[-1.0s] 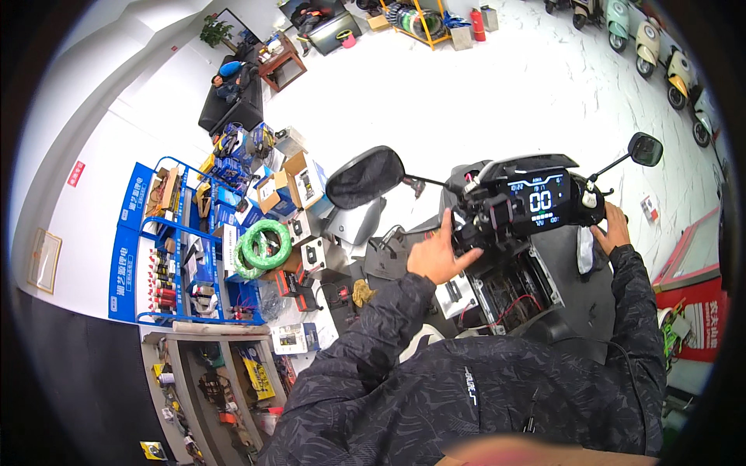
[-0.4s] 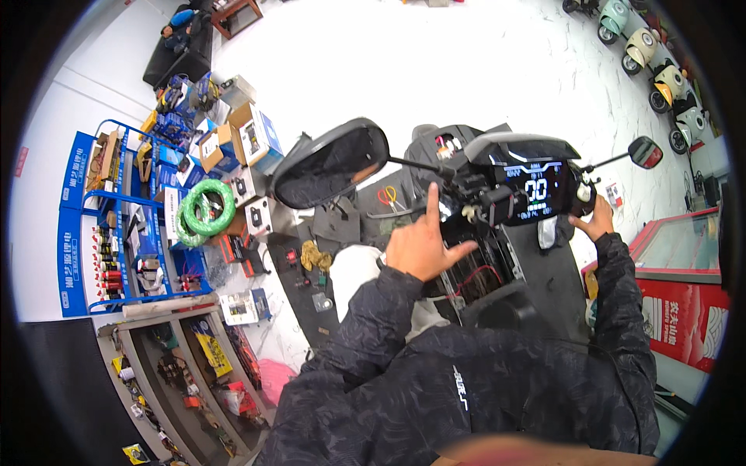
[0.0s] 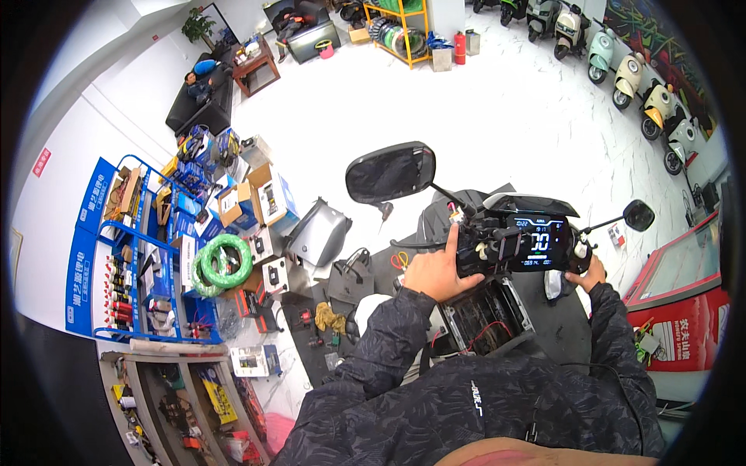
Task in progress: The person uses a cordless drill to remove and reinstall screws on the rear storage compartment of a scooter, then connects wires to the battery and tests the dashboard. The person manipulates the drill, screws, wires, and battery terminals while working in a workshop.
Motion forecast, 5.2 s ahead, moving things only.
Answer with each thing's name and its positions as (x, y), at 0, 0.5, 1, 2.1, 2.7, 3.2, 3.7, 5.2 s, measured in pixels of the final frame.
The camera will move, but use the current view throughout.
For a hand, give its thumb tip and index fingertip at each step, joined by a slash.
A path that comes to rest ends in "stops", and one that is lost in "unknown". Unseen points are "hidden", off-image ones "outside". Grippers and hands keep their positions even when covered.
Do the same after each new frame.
black scooter handlebar with dashboard: (530, 246) (533, 243) (547, 247) (558, 237) (562, 238) (564, 237) (565, 236) (519, 246)
left hand: (479, 279)/(449, 222) (482, 252)/(466, 194) (487, 251)/(474, 199) (483, 252)/(481, 214) (481, 251)/(483, 211) (486, 244)/(484, 211) (486, 242)/(484, 210) (453, 267)/(448, 207)
right hand: (568, 277)/(582, 253) (561, 294)/(581, 275) (577, 297)/(589, 276) (596, 276)/(607, 255) (598, 278)/(607, 260) (598, 280)/(604, 261) (600, 279)/(606, 260) (564, 278)/(579, 269)

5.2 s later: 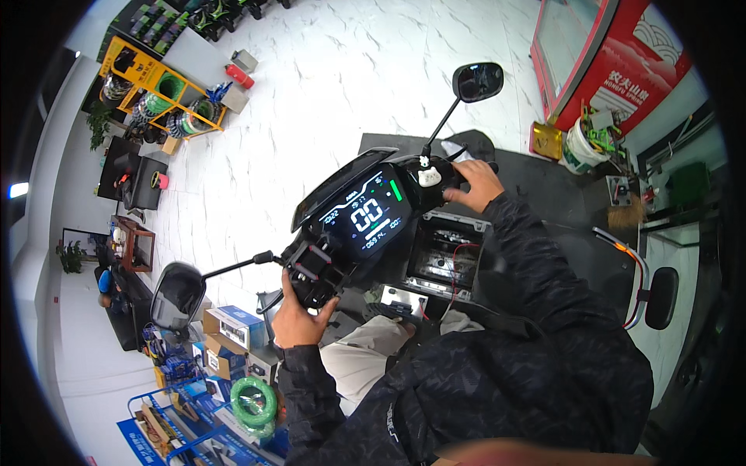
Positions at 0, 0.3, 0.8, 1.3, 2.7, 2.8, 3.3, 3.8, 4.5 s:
black scooter handlebar with dashboard: (368, 225) (363, 233) (370, 253) (367, 253) (384, 255) (384, 255) (381, 256) (367, 252) (341, 221)
left hand: (335, 301)/(280, 272) (328, 328)/(305, 307) (336, 334)/(311, 316) (334, 321)/(311, 304) (355, 325)/(329, 312) (356, 326)/(330, 314) (352, 329)/(328, 316) (351, 347)/(327, 332) (294, 296)/(251, 275)
right hand: (446, 193)/(455, 166) (454, 161)/(462, 168) (463, 164)/(473, 180) (466, 172)/(473, 185) (448, 146)/(463, 158) (447, 145)/(462, 157) (447, 146)/(463, 157) (443, 151)/(454, 153) (426, 162)/(432, 169)

